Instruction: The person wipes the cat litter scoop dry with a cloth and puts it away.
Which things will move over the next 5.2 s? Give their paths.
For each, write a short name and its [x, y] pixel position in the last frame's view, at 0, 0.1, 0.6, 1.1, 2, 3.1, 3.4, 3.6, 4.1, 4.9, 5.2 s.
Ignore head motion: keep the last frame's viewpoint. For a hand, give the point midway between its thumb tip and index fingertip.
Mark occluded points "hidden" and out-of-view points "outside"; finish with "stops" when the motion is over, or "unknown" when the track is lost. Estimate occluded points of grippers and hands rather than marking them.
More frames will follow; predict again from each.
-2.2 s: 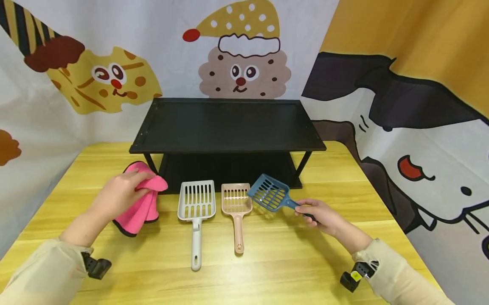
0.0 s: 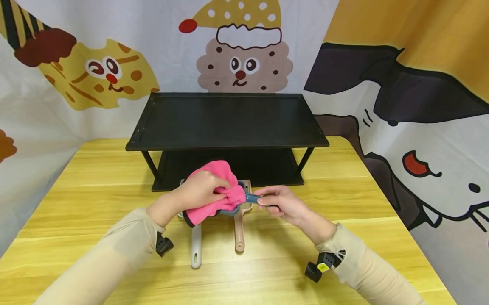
pink cloth with black trim: [219, 195] [215, 192] [204, 190] [217, 190] [204, 177] [208, 183] [198, 182] [197, 175] [212, 195] [210, 191] [207, 182]
blue litter scoop: [244, 197] [244, 194] [250, 186] [248, 179] [247, 181] [245, 188] [253, 178] [257, 186] [245, 206] [247, 199] [256, 198]
left hand: [229, 197] [228, 193] [214, 177] [240, 196] [221, 189] [220, 178] [210, 166] [208, 160] [236, 187] [233, 178] [222, 170]
right hand: [257, 198] [259, 196] [266, 191] [259, 187] [264, 187] [260, 198] [270, 192] [275, 193] [265, 202] [270, 197] [280, 198]

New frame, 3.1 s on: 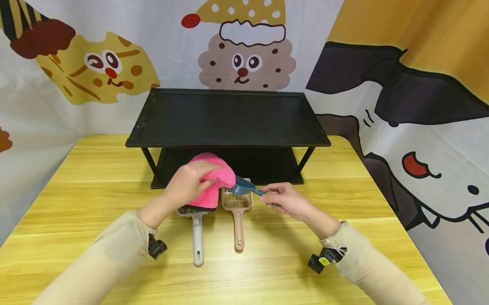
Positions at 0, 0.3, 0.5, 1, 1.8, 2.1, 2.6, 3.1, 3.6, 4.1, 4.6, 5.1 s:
pink cloth with black trim: [210, 181] [199, 180] [199, 173] [214, 194] [211, 189] [209, 181] [222, 188] [217, 192] [212, 184] [210, 182] [205, 180] [202, 179]
blue litter scoop: [247, 187] [254, 177] [258, 185] [246, 205] [248, 198] [258, 197] [252, 199] [260, 195] [277, 177] [290, 135] [290, 125] [289, 125]
left hand: [222, 177] [211, 164] [209, 158] [238, 185] [235, 177] [224, 168] [243, 177] [239, 178] [224, 169] [220, 161] [214, 163] [207, 160]
right hand: [261, 197] [272, 192] [277, 192] [266, 202] [272, 196] [282, 197] [275, 197] [283, 194] [298, 181] [313, 149] [307, 141] [315, 150]

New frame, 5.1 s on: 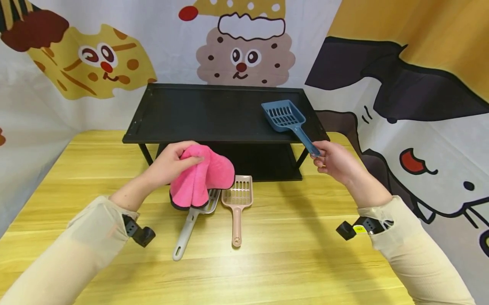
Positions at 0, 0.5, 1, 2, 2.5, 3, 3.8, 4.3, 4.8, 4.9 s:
pink cloth with black trim: [200, 176] [197, 178] [198, 178] [194, 179] [187, 177] [186, 181] [185, 181] [186, 180] [191, 174] [195, 174]
blue litter scoop: [289, 121] [287, 121] [286, 115] [287, 106] stops
pale pink litter scoop: [237, 201] [237, 201] [237, 201] [237, 201] [237, 201] [237, 201] [242, 198] [252, 200] [258, 195] [258, 196]
left hand: [206, 157] [203, 158] [203, 158] [199, 159] [190, 157] [191, 160] [190, 160] [192, 160] [198, 154] [204, 153]
right hand: [315, 147] [305, 144] [302, 142] [303, 131] [286, 163] [252, 203] [252, 209] [265, 208] [277, 200] [277, 200]

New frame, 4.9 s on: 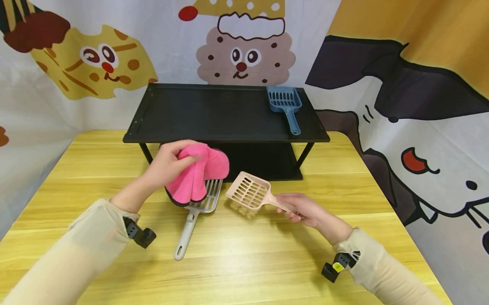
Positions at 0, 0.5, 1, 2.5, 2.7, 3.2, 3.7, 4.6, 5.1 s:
pink cloth with black trim: [195, 173] [227, 194] [224, 196] [215, 179] [216, 177] [215, 182] [207, 188] [203, 184] [219, 188]
pale pink litter scoop: [258, 195] [250, 200] [260, 199] [257, 182] [252, 183] [242, 193] [244, 195] [257, 174] [251, 176]
left hand: [204, 152] [249, 182] [243, 196] [231, 179] [239, 175] [242, 174] [230, 173] [215, 167] [226, 169]
right hand: [277, 200] [263, 201] [263, 199] [273, 188] [265, 188] [255, 193] [263, 197] [277, 185] [265, 187]

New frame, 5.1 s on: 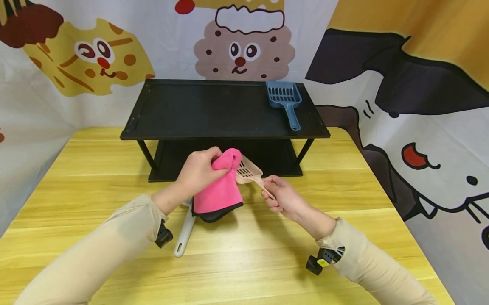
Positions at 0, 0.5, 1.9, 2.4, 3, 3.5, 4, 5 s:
pink cloth with black trim: [219, 186] [208, 177] [215, 173] [213, 170] [220, 180] [215, 181] [207, 177] [191, 171]
pale pink litter scoop: [251, 174] [251, 177] [249, 192] [259, 189] [252, 190] [261, 186] [277, 165] [256, 119]
left hand: [226, 167] [215, 157] [238, 164] [227, 156] [241, 167] [234, 166] [213, 159] [192, 149]
right hand: [264, 184] [268, 190] [272, 191] [281, 189] [274, 187] [285, 185] [298, 168] [276, 132]

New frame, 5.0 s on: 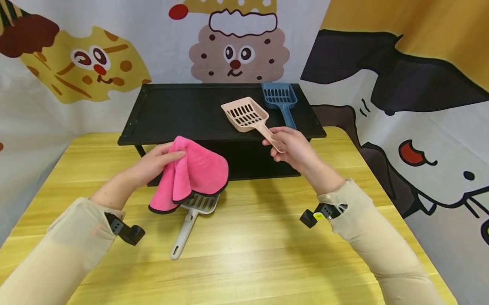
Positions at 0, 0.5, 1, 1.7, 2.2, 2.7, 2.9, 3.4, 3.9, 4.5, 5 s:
pink cloth with black trim: [188, 174] [175, 172] [169, 178] [164, 180] [155, 184] [141, 188] [147, 193] [152, 197] [151, 198] [151, 197] [153, 194]
pale pink litter scoop: [251, 120] [250, 119] [245, 113] [244, 107] stops
white litter scoop: [197, 207] [197, 207] [197, 207] [197, 207] [197, 207] [197, 207] [197, 207] [197, 207] [197, 204] [198, 203] [208, 203]
left hand: [188, 152] [172, 150] [167, 157] [159, 160] [150, 164] [136, 169] [144, 171] [153, 177] stops
right hand: [272, 132] [276, 146] [264, 139] [255, 133] [251, 131] [241, 157] [225, 187] [205, 219] [196, 219] [194, 224] [207, 221]

